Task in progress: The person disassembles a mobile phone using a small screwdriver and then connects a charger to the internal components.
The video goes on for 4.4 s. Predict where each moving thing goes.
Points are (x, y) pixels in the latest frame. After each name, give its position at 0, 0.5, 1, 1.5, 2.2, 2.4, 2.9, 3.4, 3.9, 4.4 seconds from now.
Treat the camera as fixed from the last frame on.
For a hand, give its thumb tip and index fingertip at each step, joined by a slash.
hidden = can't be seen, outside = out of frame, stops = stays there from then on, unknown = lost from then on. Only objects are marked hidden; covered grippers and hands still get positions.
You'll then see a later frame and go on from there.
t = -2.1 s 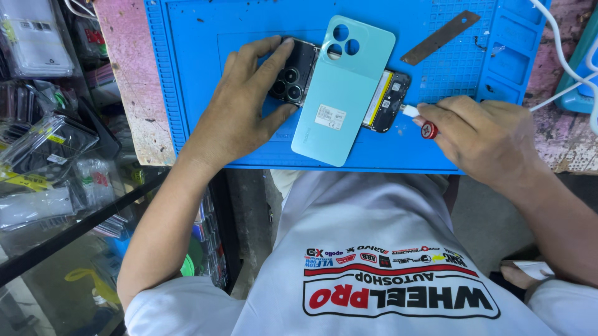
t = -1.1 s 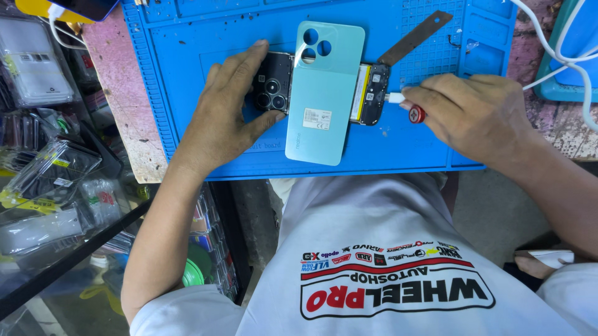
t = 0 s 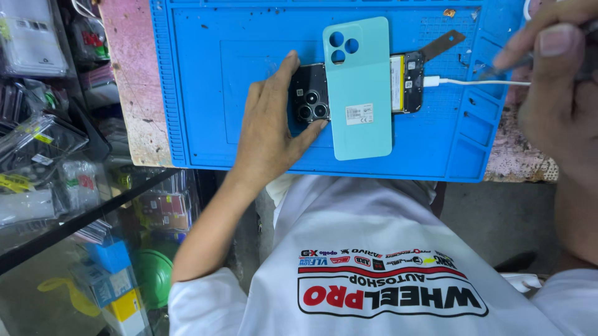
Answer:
opened black smartphone: (355, 89) (328, 92) (322, 95) (322, 97) (317, 113) (310, 110) (303, 98) stops
teal phone back cover: (358, 89) (349, 92) (333, 109) stops
small red-capped screwdriver: (512, 63) (399, 34) (343, 40) (320, 64) hidden hidden hidden (314, 61) (314, 60) (310, 59)
left hand: (321, 126)/(287, 53) (327, 128)/(265, 59) (327, 130)/(265, 61) (326, 133)/(266, 63) (326, 75)/(324, 53) (317, 73)/(303, 51) (233, 67)/(219, 26) (272, 46)/(261, 21) outside outside
right hand: (495, 48)/(494, 43) (373, 49)/(401, 9) (329, 56)/(339, 15) (320, 55)/(322, 30) (315, 69)/(298, 37) (301, 78)/(296, 46) (310, 70)/(285, 28) (322, 55)/(302, 19) (321, 61)/(317, 37) (314, 49)/(302, 28)

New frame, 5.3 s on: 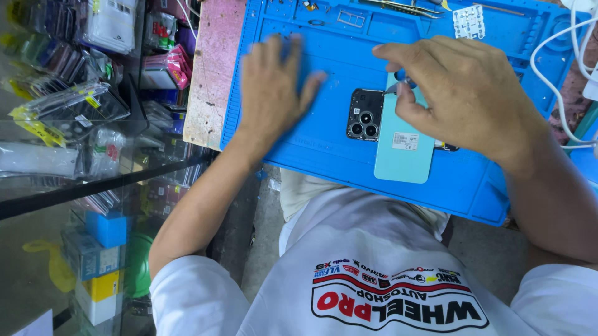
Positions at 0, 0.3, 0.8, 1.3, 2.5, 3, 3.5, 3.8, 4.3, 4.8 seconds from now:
opened black smartphone: (374, 116) (374, 116) (377, 130) (376, 129) (375, 125) (368, 134) (348, 122) (357, 135) (357, 136) (354, 129)
small red-capped screwdriver: (396, 88) (390, 92) (401, 106) (439, 78) (386, 107) hidden hidden hidden hidden (376, 112)
left hand: (320, 73)/(300, 40) (348, 105)/(349, 81) (363, 116)/(372, 93) (380, 96)/(379, 85) (362, 150)/(364, 91) (367, 128)/(372, 111) (358, 129)/(348, 86) (336, 125)/(325, 93) stops
right hand: (400, 80)/(392, 61) (396, 85)/(394, 67) (403, 117)/(407, 99) (425, 85)/(442, 74) (386, 106)/(402, 94) (363, 116)/(377, 104) (361, 129)/(361, 98) (360, 127)/(359, 97) (366, 119)/(357, 92) (377, 117)/(369, 91)

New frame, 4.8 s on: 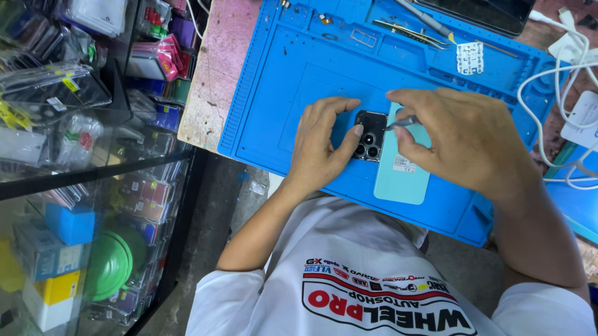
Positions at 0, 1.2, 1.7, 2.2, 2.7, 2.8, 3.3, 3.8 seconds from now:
opened black smartphone: (377, 137) (386, 143) (387, 139) (391, 139) (375, 147) (371, 148) (353, 157) (348, 150)
small red-capped screwdriver: (405, 122) (419, 134) (408, 144) (407, 149) (399, 145) (398, 144) (392, 141) (410, 108)
left hand: (358, 129)/(354, 101) (393, 81)/(416, 59) (371, 161)/(381, 107) (374, 162)/(384, 107) (394, 160)/(400, 135) (399, 155)/(402, 134) (372, 173)/(362, 123) (372, 161)/(362, 111)
right hand: (404, 127)/(401, 101) (425, 137)/(440, 128) (414, 153)/(424, 141) (412, 163)/(423, 152) (390, 154)/(392, 140) (388, 141)/(389, 128) (379, 145)/(373, 122) (407, 112)/(404, 88)

